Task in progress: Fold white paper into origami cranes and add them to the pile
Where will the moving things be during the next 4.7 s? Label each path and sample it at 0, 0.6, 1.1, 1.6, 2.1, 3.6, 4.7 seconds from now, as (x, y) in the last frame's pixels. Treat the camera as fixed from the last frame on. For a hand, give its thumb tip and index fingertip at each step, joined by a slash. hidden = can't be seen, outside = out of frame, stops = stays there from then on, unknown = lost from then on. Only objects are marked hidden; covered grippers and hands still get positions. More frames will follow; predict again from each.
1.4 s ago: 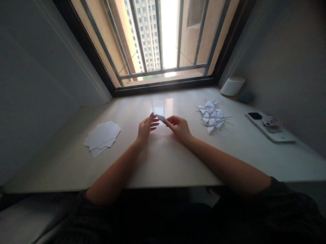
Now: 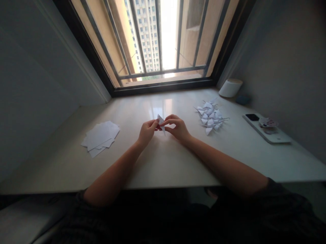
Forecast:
left hand: (160, 119)/(163, 125) (161, 119)/(163, 126) (160, 119)/(162, 125) (161, 120)/(163, 123) (163, 121)/(165, 122) (159, 118)/(161, 121) (161, 120)/(160, 117)
right hand: (162, 128)/(160, 126) (163, 126)/(161, 126) (162, 126)/(160, 125) (163, 122)/(163, 121) (163, 122)/(163, 122) (162, 124)/(161, 120) (165, 121)/(163, 118)

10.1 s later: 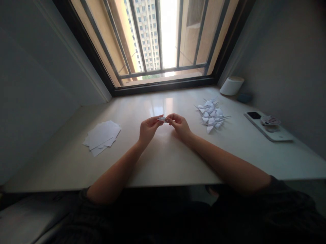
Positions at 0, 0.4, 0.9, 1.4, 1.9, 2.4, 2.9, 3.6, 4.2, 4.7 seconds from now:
right hand: (165, 119)/(166, 121) (164, 121)/(165, 120) (166, 121)/(166, 119) (166, 122)/(166, 120) (164, 123)/(165, 121) (165, 121)/(167, 118) (165, 121)/(166, 120) (164, 122)/(166, 120) (165, 121)/(166, 118) (164, 123)/(162, 115)

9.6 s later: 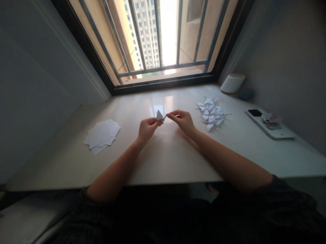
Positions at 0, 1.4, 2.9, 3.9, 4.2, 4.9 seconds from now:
left hand: (164, 120)/(163, 122) (164, 121)/(163, 123) (160, 117)/(160, 116) (161, 118)/(160, 115) (161, 119)/(161, 119) (160, 120)/(159, 121)
right hand: (167, 115)/(168, 116) (167, 115)/(167, 118) (162, 121)/(164, 123) (162, 122)/(162, 123) stops

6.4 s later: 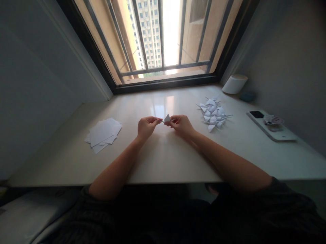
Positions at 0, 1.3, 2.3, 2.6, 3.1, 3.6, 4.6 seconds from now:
right hand: (165, 122)/(165, 124) (166, 120)/(165, 121) (169, 113)/(167, 119) (167, 117)/(165, 115) (168, 116)/(169, 119) (168, 116)/(168, 118) (167, 116)/(166, 118)

